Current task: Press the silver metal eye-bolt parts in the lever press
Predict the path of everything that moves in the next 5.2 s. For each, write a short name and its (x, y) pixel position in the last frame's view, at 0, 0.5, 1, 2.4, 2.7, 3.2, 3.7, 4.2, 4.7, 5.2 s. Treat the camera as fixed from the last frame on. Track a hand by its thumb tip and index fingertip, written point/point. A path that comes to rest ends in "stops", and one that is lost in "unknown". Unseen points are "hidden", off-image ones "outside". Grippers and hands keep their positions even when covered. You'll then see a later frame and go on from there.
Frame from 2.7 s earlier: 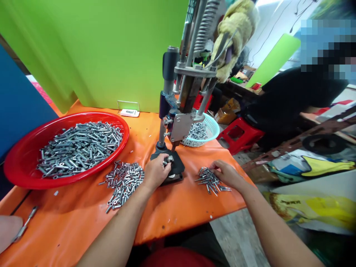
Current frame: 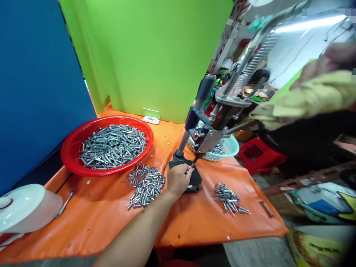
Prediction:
press lever wrapped in yellow cloth: (295, 109) (315, 138) (281, 185) hidden (268, 74) stops
silver eye-bolt part: (187, 171) (187, 170) (188, 169) (165, 163) hidden hidden hidden hidden hidden hidden
silver eye-bolt part: hidden hidden hidden hidden hidden (163, 156) (184, 172) (184, 169) stops
left hand: (191, 169)/(192, 170) (191, 169)/(190, 166) (190, 172)/(185, 169) (171, 153)/(167, 155) (164, 150)/(159, 153) (174, 156)/(170, 158) (197, 175)/(193, 178) (190, 174)/(189, 165) stops

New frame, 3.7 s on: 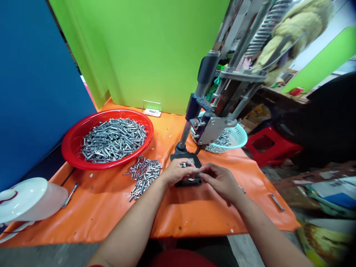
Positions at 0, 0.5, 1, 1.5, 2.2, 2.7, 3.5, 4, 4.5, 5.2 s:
silver eye-bolt part: (185, 165) (186, 162) (187, 162) (187, 162) (188, 163) (191, 174) (186, 162) stops
thin silver metal pin: hidden hidden hidden hidden (226, 182) (210, 183) (195, 156) (194, 157) (194, 156) hidden
left hand: (199, 168)/(195, 171) (192, 167)/(191, 157) (190, 164)/(190, 158) (190, 165)/(190, 158) (190, 165)/(190, 157) (199, 173)/(200, 169) (192, 163)/(191, 161) (192, 163)/(192, 161) stops
right hand: (199, 174)/(199, 174) (195, 164)/(193, 163) (200, 163)/(197, 159) (226, 179)/(224, 180) (222, 183)/(222, 183) (217, 185)/(218, 185) (195, 157)/(196, 159) (194, 158)/(197, 161) (192, 158)/(198, 162) outside/(318, 36)

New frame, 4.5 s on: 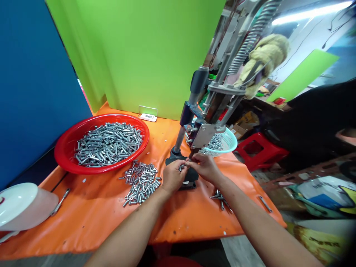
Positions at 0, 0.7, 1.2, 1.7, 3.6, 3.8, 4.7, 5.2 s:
press lever wrapped in yellow cloth: (264, 62) (263, 61) hidden hidden (291, 99) (269, 72) (272, 67) (273, 67)
silver eye-bolt part: (182, 167) (182, 167) (183, 167) (182, 165) (179, 179) (154, 174) hidden hidden
left hand: (186, 166)/(189, 164) (187, 165)/(188, 165) (187, 165)/(188, 165) (186, 169)/(182, 163) (184, 170)/(181, 172) (160, 163)/(159, 158) (144, 200)/(141, 200) (153, 173)/(157, 173)
right hand: (186, 161)/(192, 166) outside/(284, 61) unknown

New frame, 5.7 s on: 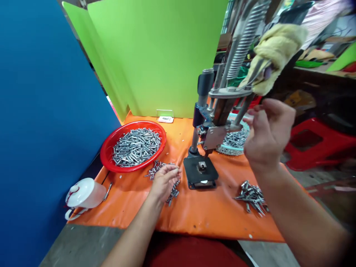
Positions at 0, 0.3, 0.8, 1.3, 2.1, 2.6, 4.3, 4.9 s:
silver eye-bolt part: (178, 172) (206, 177) (202, 167) (201, 164) stops
left hand: (179, 170)/(176, 169) (204, 173)/(201, 173) (204, 173)/(201, 165) (202, 167)/(203, 163) (203, 169)/(202, 162) (207, 166)/(206, 164) (205, 164)/(206, 166) (205, 164)/(206, 166)

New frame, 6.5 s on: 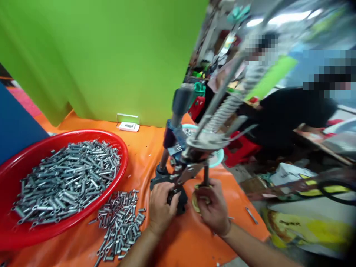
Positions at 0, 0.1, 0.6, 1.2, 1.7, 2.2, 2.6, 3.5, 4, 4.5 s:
press lever wrapped in yellow cloth: (201, 202) (211, 210) (307, 180) (274, 94) stops
silver eye-bolt part: hidden hidden hidden hidden (150, 215) (169, 210) (170, 193) stops
thin silver metal pin: hidden hidden hidden hidden hidden hidden hidden (227, 214) (178, 188) (177, 187)
left hand: (176, 192)/(175, 187) (176, 191)/(176, 191) (146, 217)/(150, 211) (144, 217)/(146, 215) (152, 220)/(154, 216) (178, 213)/(173, 206) (171, 196)/(171, 186) (177, 196)/(175, 186) (176, 192)/(175, 190) (176, 193)/(175, 190)
right hand: (201, 196)/(198, 192) (205, 199)/(201, 195) (312, 149)/(257, 163) (219, 184)/(208, 182) (190, 215)/(186, 212) (179, 209)/(176, 205) (176, 194)/(173, 191) (226, 213)/(225, 212) (181, 188)/(181, 184) (181, 188)/(181, 182)

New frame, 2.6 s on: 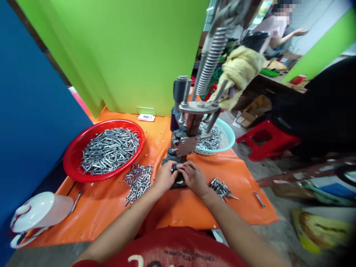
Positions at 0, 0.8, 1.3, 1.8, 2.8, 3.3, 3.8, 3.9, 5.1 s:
press lever wrapped in yellow cloth: (239, 74) (239, 74) (239, 74) (239, 74) (237, 77) (271, 128) (270, 162) (264, 176) hidden
thin silver metal pin: hidden (229, 192) (182, 164) (181, 164) hidden hidden hidden hidden hidden
left hand: (177, 171)/(177, 164) (182, 171)/(180, 164) (181, 168)/(180, 167) (180, 169)/(180, 167) (182, 166)/(182, 168) (181, 167)/(182, 169) (182, 170)/(180, 164) (182, 170)/(179, 165) (164, 173)/(163, 176)
right hand: (181, 169)/(178, 167) (227, 191)/(228, 191) (183, 163)/(185, 162) (183, 163)/(185, 161) (298, 33)/(241, 64) (293, 34)/(246, 108) (229, 153)/(228, 151) (231, 172)/(222, 163) unknown

